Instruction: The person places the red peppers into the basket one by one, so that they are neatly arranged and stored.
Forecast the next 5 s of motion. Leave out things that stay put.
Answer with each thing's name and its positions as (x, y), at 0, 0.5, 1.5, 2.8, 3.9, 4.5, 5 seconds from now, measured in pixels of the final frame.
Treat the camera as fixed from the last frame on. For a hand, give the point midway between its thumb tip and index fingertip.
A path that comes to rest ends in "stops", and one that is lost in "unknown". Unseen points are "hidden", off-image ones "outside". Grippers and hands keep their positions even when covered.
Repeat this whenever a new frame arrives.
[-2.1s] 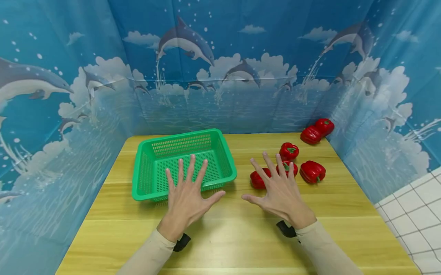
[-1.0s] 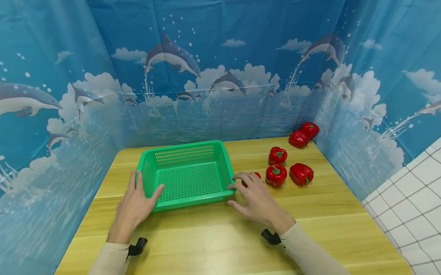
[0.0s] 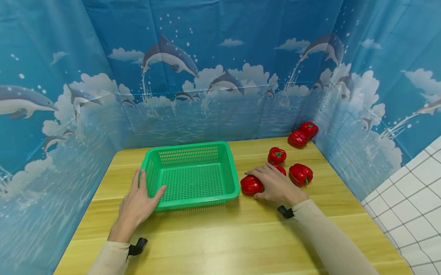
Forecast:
red bell pepper: (252, 185) (251, 184) (252, 174) (218, 148) (175, 164) (164, 166) (165, 167)
right hand: (257, 185) (257, 185) (257, 174) (225, 147) (179, 165) (171, 166) (176, 165)

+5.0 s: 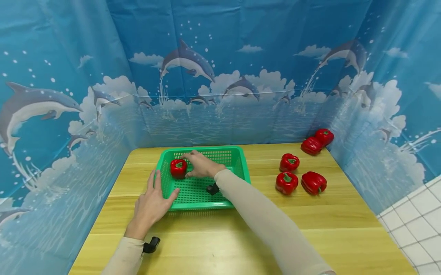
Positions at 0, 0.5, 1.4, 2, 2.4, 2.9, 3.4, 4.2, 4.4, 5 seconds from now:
red bell pepper: (287, 183) (287, 183) (287, 183) (287, 183) (287, 183) (287, 183) (287, 183) (286, 183) (287, 183) (276, 174)
right hand: (189, 167) (200, 166) (228, 170) (251, 176) (262, 177) (280, 177) (288, 181) (288, 180) (288, 181) (278, 172)

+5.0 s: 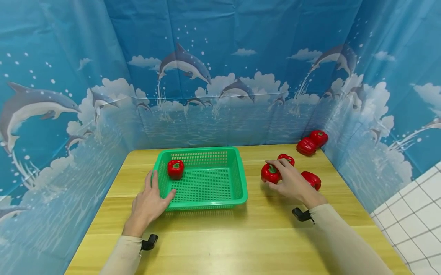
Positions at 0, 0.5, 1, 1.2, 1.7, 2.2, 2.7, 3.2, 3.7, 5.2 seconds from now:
red bell pepper: (271, 173) (256, 161) (231, 156) (223, 156) (208, 161) (199, 163) (195, 165) (193, 167) stops
right hand: (273, 171) (258, 160) (234, 155) (226, 156) (211, 161) (203, 163) (198, 165) (198, 166) (196, 168) (214, 163)

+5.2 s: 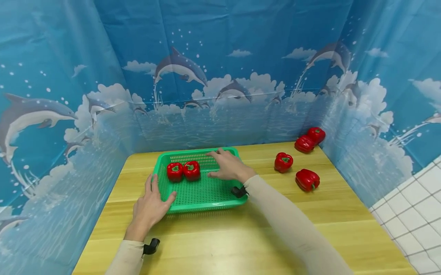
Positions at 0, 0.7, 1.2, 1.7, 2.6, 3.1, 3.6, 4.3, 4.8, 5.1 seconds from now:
red bell pepper: (283, 162) (283, 162) (283, 162) (283, 162) (281, 162) (276, 163) (262, 161) (241, 156) (222, 159) (216, 161)
right hand: (213, 165) (255, 156) (279, 154) (284, 155) (283, 159) (278, 159) (265, 158) (242, 155) (225, 158) (219, 161)

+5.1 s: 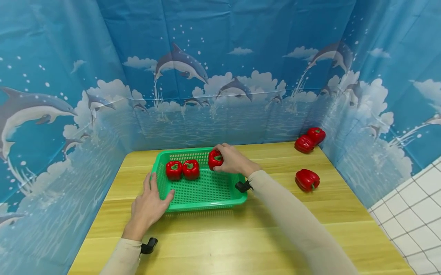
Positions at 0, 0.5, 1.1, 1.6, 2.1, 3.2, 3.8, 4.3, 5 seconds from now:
red bell pepper: (216, 160) (212, 164) (209, 165) stops
right hand: (219, 160) (214, 164) (212, 166) (210, 166) (211, 166) (219, 163) (227, 164) (231, 167) (241, 173)

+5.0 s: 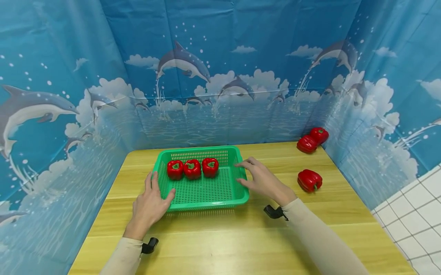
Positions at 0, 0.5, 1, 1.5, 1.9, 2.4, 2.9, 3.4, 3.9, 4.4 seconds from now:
red bell pepper: (310, 180) (310, 180) (310, 180) (310, 180) (309, 180) (310, 180) (306, 179) (295, 177) (281, 176) (266, 172)
right hand: (243, 173) (273, 170) (300, 171) (313, 175) (314, 178) (315, 179) (311, 178) (300, 175) (289, 175) (272, 170)

